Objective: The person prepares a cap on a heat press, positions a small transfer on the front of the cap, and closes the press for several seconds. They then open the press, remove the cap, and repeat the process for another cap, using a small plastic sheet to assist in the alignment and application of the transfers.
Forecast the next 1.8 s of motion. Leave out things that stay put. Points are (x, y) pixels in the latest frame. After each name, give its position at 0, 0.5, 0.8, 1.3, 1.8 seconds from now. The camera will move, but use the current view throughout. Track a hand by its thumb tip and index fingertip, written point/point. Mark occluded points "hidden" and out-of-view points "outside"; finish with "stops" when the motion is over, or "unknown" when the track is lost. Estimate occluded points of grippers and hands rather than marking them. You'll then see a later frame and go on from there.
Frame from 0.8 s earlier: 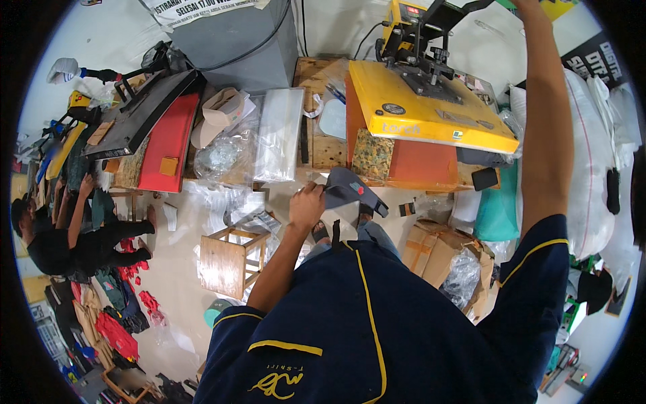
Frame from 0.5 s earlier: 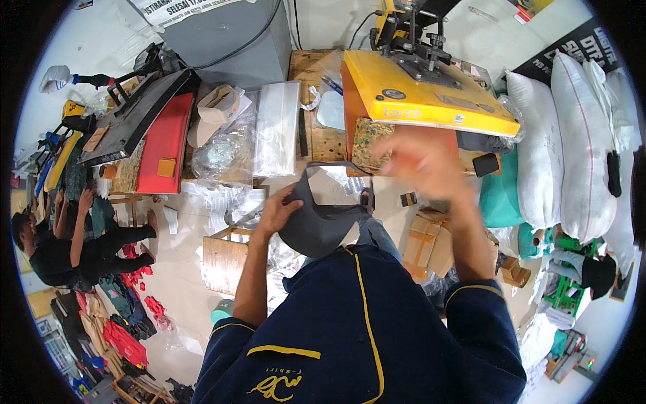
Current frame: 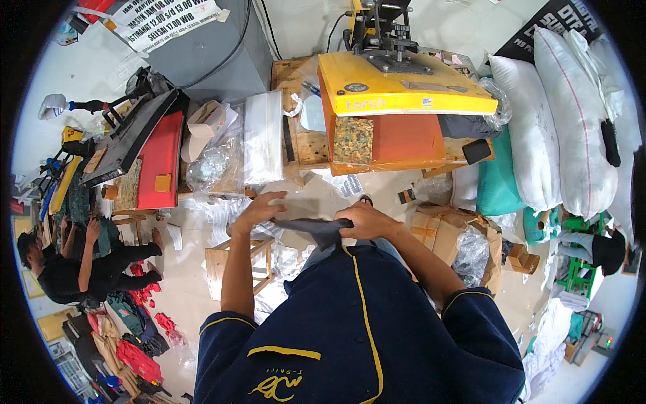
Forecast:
dark gray cap: (315, 229) (334, 207) (339, 175) (339, 165) (338, 153)
left hand: (289, 211)/(291, 198) (314, 188)/(314, 187) (316, 158)/(316, 159) (317, 148)/(318, 147) (315, 136)/(316, 123)
right hand: (343, 234)/(341, 226) (349, 197)/(351, 196) (364, 177)/(364, 175) (369, 161)/(372, 161) (369, 157)/(373, 157)

